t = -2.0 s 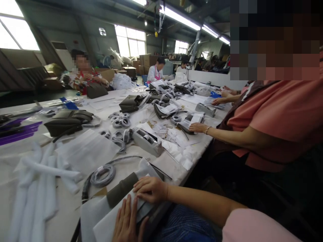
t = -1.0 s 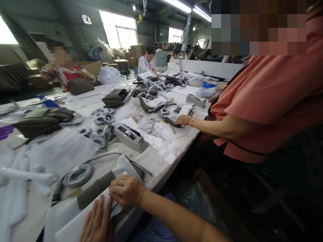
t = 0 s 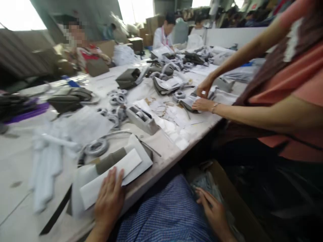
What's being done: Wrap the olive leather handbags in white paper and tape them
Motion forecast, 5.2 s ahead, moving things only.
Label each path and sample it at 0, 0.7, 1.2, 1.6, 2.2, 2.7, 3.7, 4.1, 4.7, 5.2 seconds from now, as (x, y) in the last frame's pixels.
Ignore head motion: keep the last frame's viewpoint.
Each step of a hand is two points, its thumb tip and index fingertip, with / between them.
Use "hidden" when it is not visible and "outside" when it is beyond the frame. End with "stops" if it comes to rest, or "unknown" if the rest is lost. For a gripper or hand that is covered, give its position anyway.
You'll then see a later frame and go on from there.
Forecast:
olive leather handbag with white wrapping: (108, 175) (108, 175) (108, 175) (111, 170) (110, 172) (109, 177) (106, 178) (103, 182) (102, 181) (96, 186)
white foam tube: (60, 141) (42, 148) (10, 142) (120, 180) (129, 181) hidden hidden hidden hidden hidden
left hand: (120, 186)/(122, 172) (120, 185)/(120, 172) (118, 185)/(119, 171) (114, 184)/(121, 170) (111, 185)/(118, 170) (110, 190)/(118, 173) (111, 191)/(118, 175) (107, 194)/(113, 178) (116, 188)/(110, 175) (102, 193)/(100, 181)
right hand: (199, 193)/(194, 187) (61, 155)/(64, 147) (75, 141)/(71, 136) (154, 158)/(153, 154) (149, 166)/(146, 163) (138, 176)/(127, 171) (152, 170)/(155, 155) (136, 175)/(139, 165) (123, 178)/(135, 163) (165, 144)/(160, 141)

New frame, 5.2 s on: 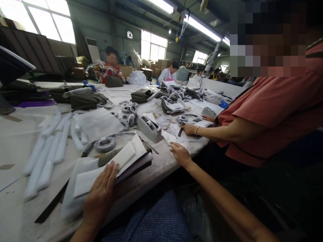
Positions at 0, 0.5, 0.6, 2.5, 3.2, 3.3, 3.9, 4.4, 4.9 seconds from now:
olive leather handbag with white wrapping: (107, 175) (107, 173) (107, 173) (110, 170) (116, 172) (116, 171) (116, 172) (116, 172) (116, 166)
piece of clear tape: (168, 138) (168, 138) (169, 138) hidden hidden hidden hidden hidden (148, 191)
left hand: (111, 182)/(117, 167) (112, 182)/(118, 166) (112, 182)/(118, 166) (110, 184)/(118, 170) (117, 185)/(129, 171) (117, 185)/(129, 171) (116, 185)/(128, 170) (116, 185)/(128, 170) (115, 179)/(126, 166)
right hand: (170, 151)/(166, 148) (173, 143)/(171, 145) (172, 144)/(170, 145) (140, 137)/(140, 137) (130, 144)/(132, 143) unknown

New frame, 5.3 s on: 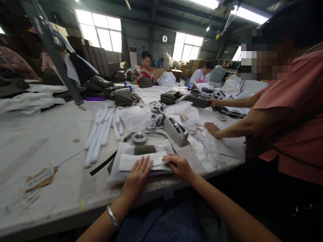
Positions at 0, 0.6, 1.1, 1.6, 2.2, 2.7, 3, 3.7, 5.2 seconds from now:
left hand: (143, 171)/(152, 162) (147, 174)/(155, 163) (151, 176)/(155, 161) (147, 172)/(155, 162) (155, 172)/(162, 162) (157, 173)/(165, 164) stops
right hand: (166, 163)/(162, 162) (166, 165)/(162, 165) (163, 176)/(159, 162) (166, 169)/(160, 163) (169, 169)/(162, 165) (172, 174)/(165, 172) (173, 178)/(166, 176) (154, 153)/(159, 152) (173, 176)/(169, 175)

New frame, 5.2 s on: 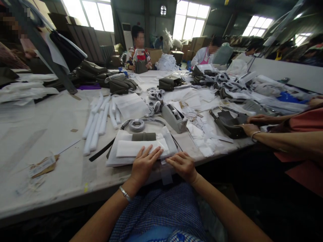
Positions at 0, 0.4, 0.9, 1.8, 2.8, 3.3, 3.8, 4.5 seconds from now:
piece of clear tape: (167, 176) (167, 176) (167, 176) (169, 176) (163, 148) hidden hidden hidden
piece of clear tape: hidden hidden hidden hidden hidden hidden (182, 112) (190, 127)
left hand: (153, 159)/(162, 150) (160, 158)/(163, 149) (158, 157)/(163, 150) (157, 157)/(163, 150) (155, 156)/(162, 149) (152, 156)/(161, 149) stops
right hand: (170, 161)/(166, 160) (168, 159)/(165, 159) (177, 174)/(168, 171) (177, 175)/(166, 174) (161, 144)/(162, 141) (178, 112)/(179, 115) (178, 107)/(179, 110) (190, 129)/(191, 132)

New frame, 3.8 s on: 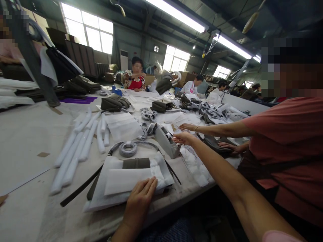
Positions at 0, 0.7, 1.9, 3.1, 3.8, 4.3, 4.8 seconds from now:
piece of clear tape: (177, 136) (184, 153) (158, 177) hidden hidden hidden hidden
left hand: (146, 190)/(157, 180) (146, 190)/(157, 180) (151, 190)/(157, 183) (157, 191)/(158, 186) unknown
right hand: (173, 132)/(174, 134) (184, 154)/(185, 157) (156, 172)/(155, 172) (153, 161)/(149, 157) unknown

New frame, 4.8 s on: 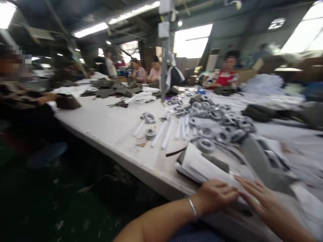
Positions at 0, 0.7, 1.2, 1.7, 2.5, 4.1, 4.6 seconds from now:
olive leather handbag with white wrapping: (209, 173) (215, 170) (217, 169) (215, 166) (216, 167) (214, 158) (218, 153)
piece of clear tape: hidden hidden hidden hidden outside (226, 225) hidden
left hand: (233, 203)/(235, 199) (191, 171)/(204, 170) (191, 171)/(201, 167) (194, 178)/(202, 166) (195, 173)/(204, 166) (190, 166)/(194, 157) (196, 163)/(200, 152)
right hand: (239, 205)/(234, 188) (249, 211)/(236, 194) (223, 195)/(226, 194) (210, 188)/(214, 180) outside unknown

